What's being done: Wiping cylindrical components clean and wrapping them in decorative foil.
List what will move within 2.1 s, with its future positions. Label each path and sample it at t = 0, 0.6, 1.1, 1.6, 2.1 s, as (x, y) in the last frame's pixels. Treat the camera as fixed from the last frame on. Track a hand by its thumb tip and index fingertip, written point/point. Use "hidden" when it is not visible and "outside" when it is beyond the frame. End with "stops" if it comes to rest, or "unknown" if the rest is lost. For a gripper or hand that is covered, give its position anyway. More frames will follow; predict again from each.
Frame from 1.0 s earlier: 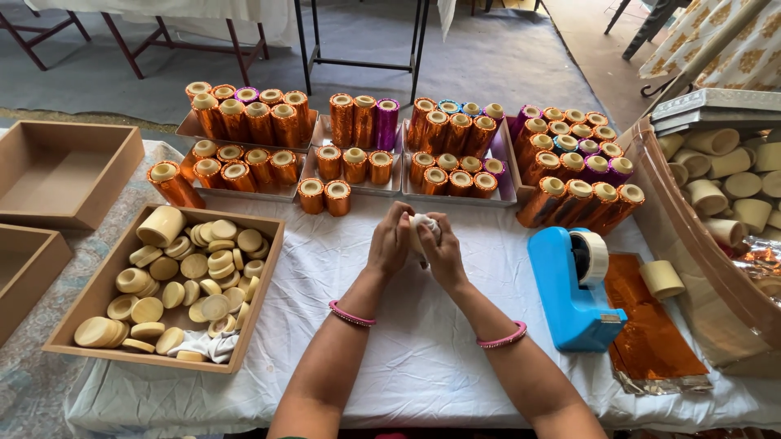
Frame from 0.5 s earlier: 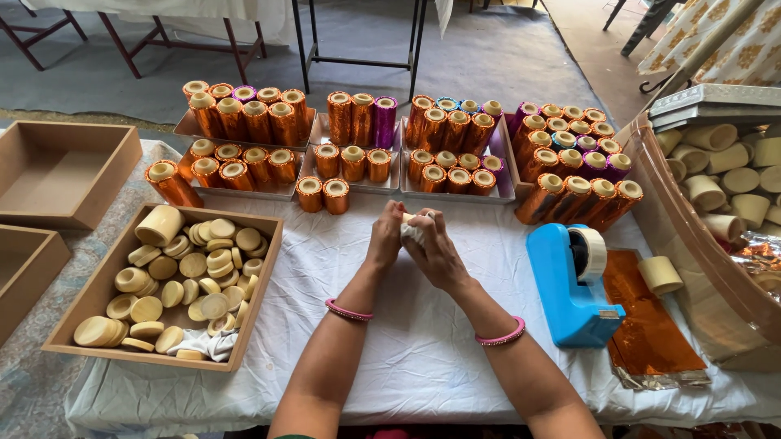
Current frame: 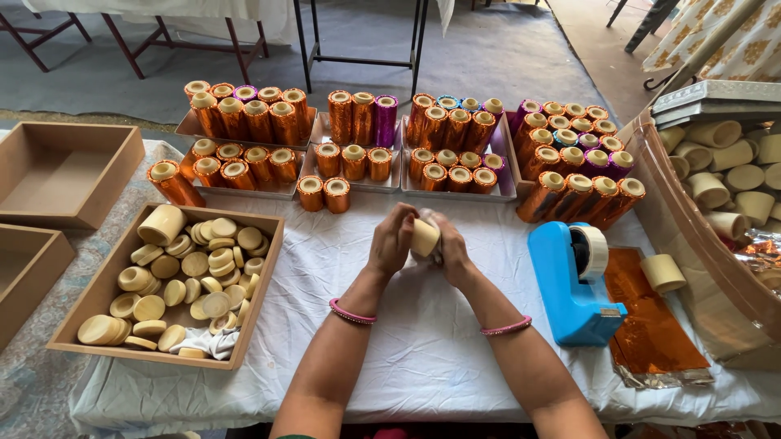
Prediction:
cream cylindrical tube: (423, 237) (415, 230) (401, 219) (398, 221) (405, 227)
white wiping cloth: (431, 223) (432, 232) (419, 226) (431, 204) (417, 213)
left hand: (409, 216)/(412, 213) (402, 207)/(401, 209) (405, 207)/(396, 205) (384, 198)/(396, 211) (394, 206)/(402, 216)
right hand: (439, 213)/(421, 216) (422, 235)/(417, 220) (421, 229)/(413, 202) (420, 225)/(417, 224) (423, 223)/(417, 203)

